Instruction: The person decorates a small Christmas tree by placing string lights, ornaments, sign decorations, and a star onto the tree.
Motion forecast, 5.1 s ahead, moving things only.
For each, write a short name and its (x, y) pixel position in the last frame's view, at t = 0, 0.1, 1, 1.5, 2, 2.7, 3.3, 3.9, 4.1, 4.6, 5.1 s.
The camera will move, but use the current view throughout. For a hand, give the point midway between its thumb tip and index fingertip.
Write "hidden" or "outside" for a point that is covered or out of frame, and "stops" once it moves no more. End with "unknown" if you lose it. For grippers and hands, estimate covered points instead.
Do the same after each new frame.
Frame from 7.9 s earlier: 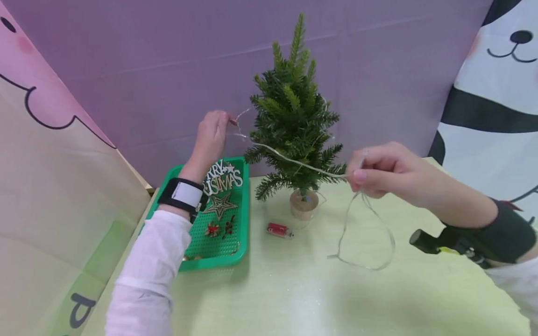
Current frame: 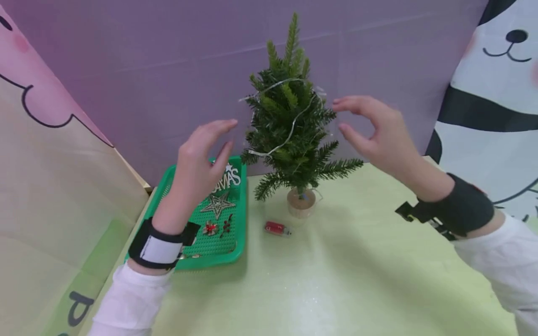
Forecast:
smooth gold ball ornament: hidden hidden hidden hidden hidden (206, 193) (229, 198) (257, 204) (273, 207) (284, 208) (291, 196)
glittery gold ball ornament: hidden hidden hidden hidden hidden (229, 208) (207, 249) stops
left hand: (235, 132) (231, 144) (196, 239) (185, 254) (191, 250) (220, 205) (213, 219) (266, 209) (280, 210) (291, 209) (292, 177)
right hand: (337, 118) (344, 136) (320, 186) (310, 196) (313, 198) (324, 228) (307, 236) (286, 209) (283, 205) (293, 194) (292, 179)

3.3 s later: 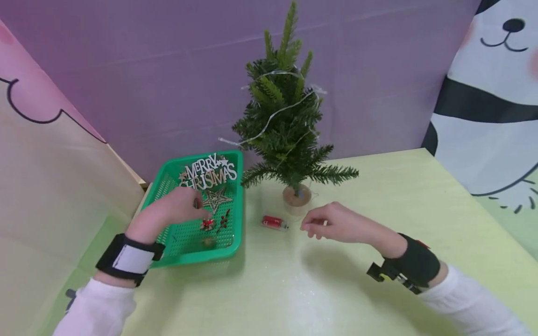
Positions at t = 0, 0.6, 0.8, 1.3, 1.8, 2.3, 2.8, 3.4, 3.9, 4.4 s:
smooth gold ball ornament: (225, 193) (254, 199) (270, 202) (281, 202) (287, 191) (278, 173) (277, 169) (280, 168) hidden hidden
left hand: (209, 215) (262, 204) (277, 205) (288, 204) (288, 172) (278, 156) (274, 152) (277, 153) (270, 158) (265, 161)
right hand: (304, 230) (283, 204) (280, 200) (289, 189) (288, 173) (288, 158) (289, 152) (293, 156) (283, 163) (279, 166)

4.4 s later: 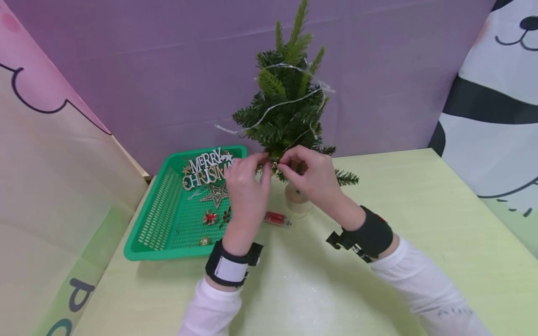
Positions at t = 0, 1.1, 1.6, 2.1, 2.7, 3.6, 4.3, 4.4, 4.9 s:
glittery gold ball ornament: (205, 241) (205, 241) hidden hidden (221, 203) (292, 176) (301, 165) (305, 162) hidden
left hand: (270, 157) (216, 204) (211, 240) (208, 243) (225, 207) (291, 178) (299, 165) (303, 163) unknown
right hand: (283, 164) (313, 208) (314, 211) (315, 212) (312, 213) (299, 182) (323, 152) (324, 146) unknown

